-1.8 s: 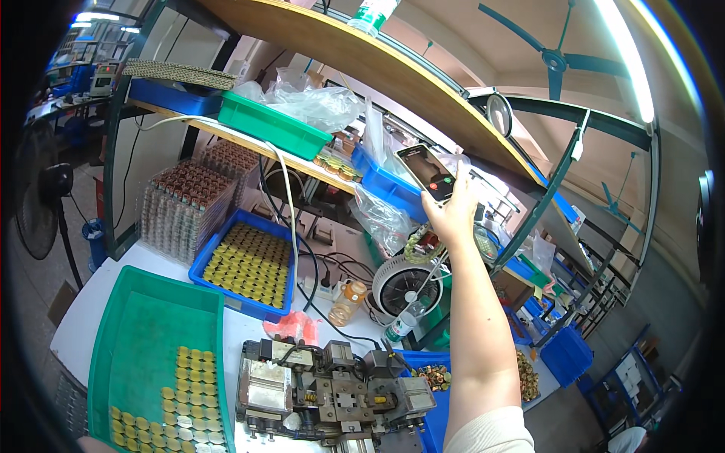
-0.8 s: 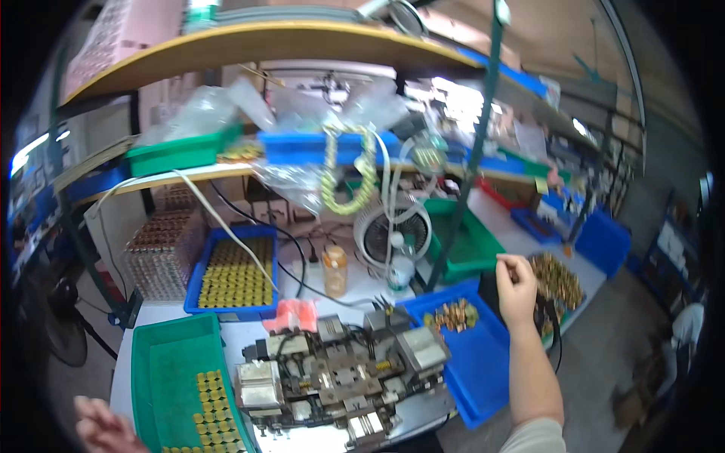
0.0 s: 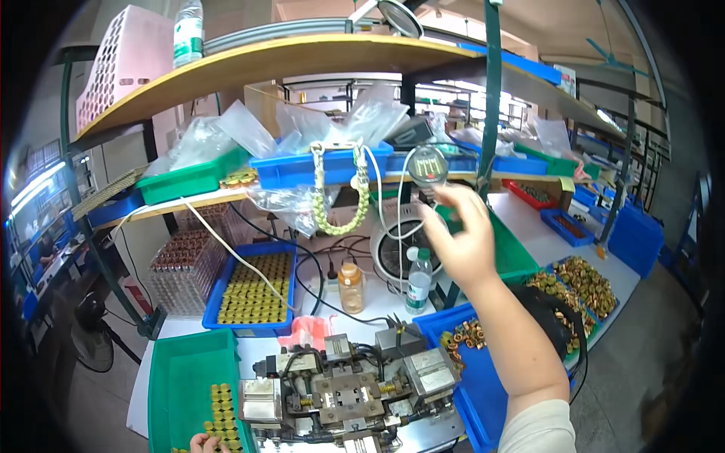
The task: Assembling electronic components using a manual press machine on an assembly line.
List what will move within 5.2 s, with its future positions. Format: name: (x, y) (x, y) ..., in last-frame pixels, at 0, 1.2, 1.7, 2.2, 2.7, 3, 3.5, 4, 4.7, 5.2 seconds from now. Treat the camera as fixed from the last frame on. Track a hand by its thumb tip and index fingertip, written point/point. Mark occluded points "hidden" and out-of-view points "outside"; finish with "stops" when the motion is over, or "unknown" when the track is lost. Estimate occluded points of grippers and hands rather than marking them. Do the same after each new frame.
bunch of loose yellow and copper coils: (463, 339) (463, 339) (463, 339) (463, 339) (463, 339) (463, 339) (462, 339) (466, 345) (479, 385) (470, 384)
right hand: (429, 214)/(435, 191) (336, 148)/(340, 119) (337, 147)/(337, 124) (332, 144)/(337, 117) (413, 158)/(420, 155) (502, 286)/(503, 291) (466, 324)/(487, 318) (470, 330)/(474, 330) (485, 391)/(482, 386) (438, 346)/(437, 338)

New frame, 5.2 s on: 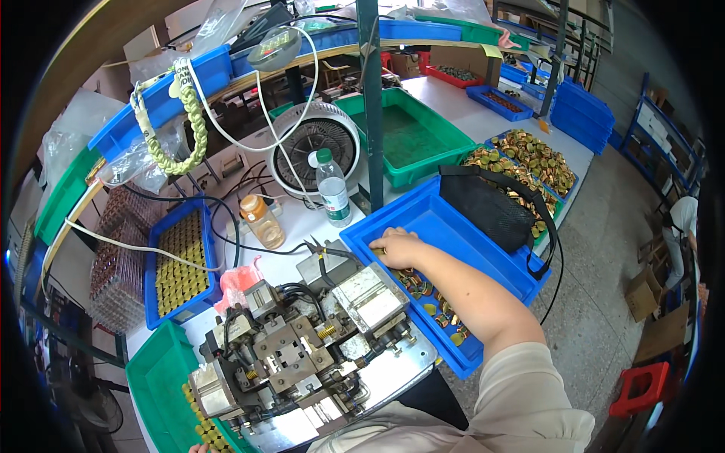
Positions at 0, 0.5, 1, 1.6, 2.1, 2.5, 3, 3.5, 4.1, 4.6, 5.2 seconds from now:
bunch of loose yellow and copper coils: (428, 294) (457, 311) stops
yellow-topped copper coil component: hidden hidden (454, 261) (451, 250) (334, 315) (306, 320) (302, 333) (291, 350) (288, 357) (295, 349) (245, 336)
left hand: (207, 444)/(202, 439) (207, 445)/(199, 438) (209, 446)/(203, 441) (216, 450)/(209, 446) outside/(217, 450) stops
right hand: (379, 259)/(376, 249) (426, 289)/(418, 280) (452, 269)/(452, 259) (452, 250)/(446, 248) (325, 304)/(325, 303) (300, 331)/(305, 329) (300, 340)/(305, 335) (312, 350)/(286, 345) (323, 343)/(294, 337) (497, 252)/(493, 242) (493, 275)/(496, 268)

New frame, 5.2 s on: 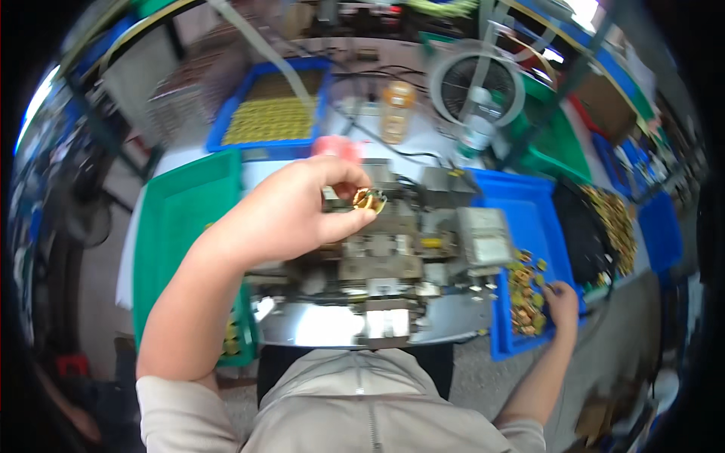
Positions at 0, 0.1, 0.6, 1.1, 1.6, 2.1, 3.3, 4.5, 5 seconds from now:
yellow-topped copper coil component: (368, 200) (288, 193) (189, 260) (202, 264) (208, 265) (199, 267) stops
yellow-topped copper coil component: hidden hidden (587, 262) (584, 258) (562, 247) (404, 229) (398, 235) (388, 242) (385, 247)
left hand: (348, 216)/(352, 196) (286, 220)/(291, 197) (188, 268)/(187, 260) (202, 267)/(203, 264) (208, 269)/(208, 264) (192, 275)/(192, 262) (218, 301)/(219, 290) (255, 266)/(262, 249) (374, 249)/(382, 233)
right hand: (546, 292)/(550, 289) (559, 290)/(560, 288) (590, 271)/(583, 262) (594, 267)/(585, 255) (572, 250)/(563, 233) (403, 232)/(407, 229) (388, 239)/(401, 234) (409, 256)/(388, 239) (566, 244)/(566, 226)

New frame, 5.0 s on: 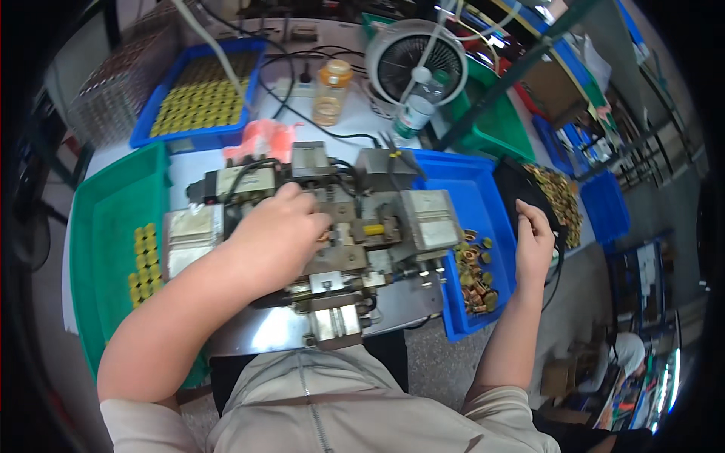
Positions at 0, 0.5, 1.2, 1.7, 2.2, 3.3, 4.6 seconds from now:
yellow-topped copper coil component: (324, 237) (323, 235) (328, 204) (118, 260) (135, 259) (133, 265) (133, 265)
yellow-topped copper coil component: hidden (486, 243) (498, 232) (528, 214) (499, 212) (341, 216) (326, 233)
left hand: (312, 241)/(320, 223) (311, 239)/(318, 223) (308, 217)/(310, 198) (121, 266)/(120, 253) (136, 266)/(138, 255) (128, 304)/(121, 281) (231, 248)/(237, 235)
right hand: (514, 223)/(514, 205) (487, 248)/(491, 239) (495, 236)/(499, 234) (528, 218)/(524, 206) (512, 210)/(500, 188) (342, 221)/(349, 218) (352, 244)/(325, 227)

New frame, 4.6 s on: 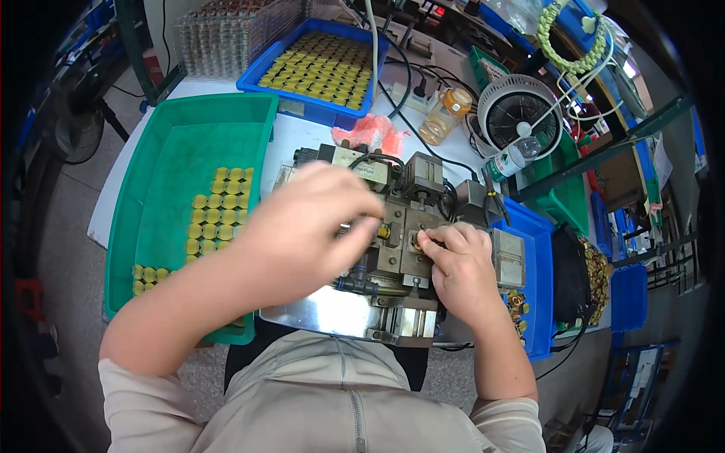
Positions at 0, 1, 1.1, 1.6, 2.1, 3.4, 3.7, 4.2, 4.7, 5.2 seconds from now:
yellow-topped copper coil component: (419, 241) (290, 137) (228, 141) (204, 181) (207, 186) stops
yellow-topped copper coil component: hidden hidden hidden hidden (526, 248) (432, 235) (430, 234) (430, 238) (418, 241) (419, 241)
left hand: (359, 226)/(370, 217) (289, 156)/(292, 142) (226, 152)/(227, 144) (201, 189)/(204, 179) (206, 190)/(210, 182) (224, 259)/(230, 245) (224, 257)/(230, 244) (227, 258)/(233, 245) (221, 262)/(227, 248) (372, 245)/(388, 232)
right hand: (439, 259)/(423, 236) (524, 308)/(528, 310) (537, 304)/(541, 304) (577, 283)/(576, 274) (536, 245)/(531, 235) (424, 236)/(435, 239) (423, 235)/(434, 238) (421, 235)/(431, 235) (437, 258)/(427, 237) (440, 263)/(425, 237)

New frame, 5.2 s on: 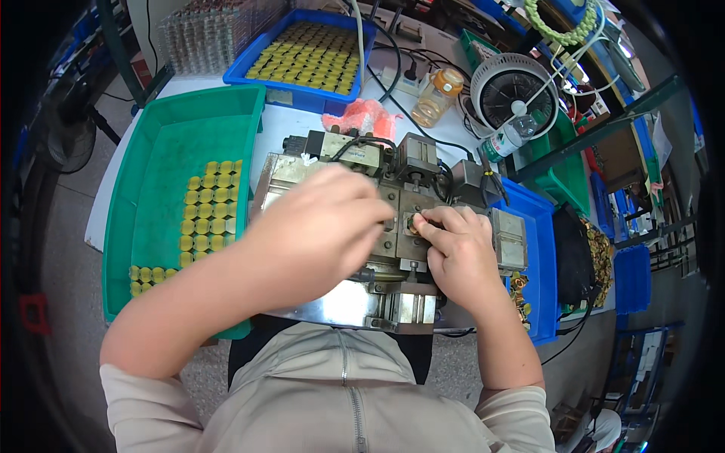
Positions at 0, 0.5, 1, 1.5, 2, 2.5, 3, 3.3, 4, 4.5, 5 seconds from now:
yellow-topped copper coil component: (415, 224) (413, 227) (407, 161) (194, 156) (202, 165) (210, 170) (197, 169) stops
yellow-topped copper coil component: hidden hidden hidden hidden (577, 270) (556, 238) (436, 212) (431, 213) (429, 221) (415, 225) (414, 225)
left hand: (364, 229)/(380, 215) (408, 230)/(412, 216) (392, 170)/(398, 151) (191, 165)/(192, 154) (200, 169)/(200, 163) (206, 173)/(207, 168) (189, 161)/(193, 143) (188, 236)/(193, 217) (202, 244)/(206, 232) (198, 246)/(202, 233) (383, 229)/(391, 214)
right hand: (438, 246)/(421, 220) (552, 269)/(552, 262) (519, 278)/(521, 283) (561, 266)/(557, 259) (584, 273)/(578, 259) (568, 237)/(557, 225) (435, 217)/(439, 216) (432, 219)/(438, 220) (419, 222)/(431, 219) (435, 234)/(423, 216) (443, 241)/(426, 217)

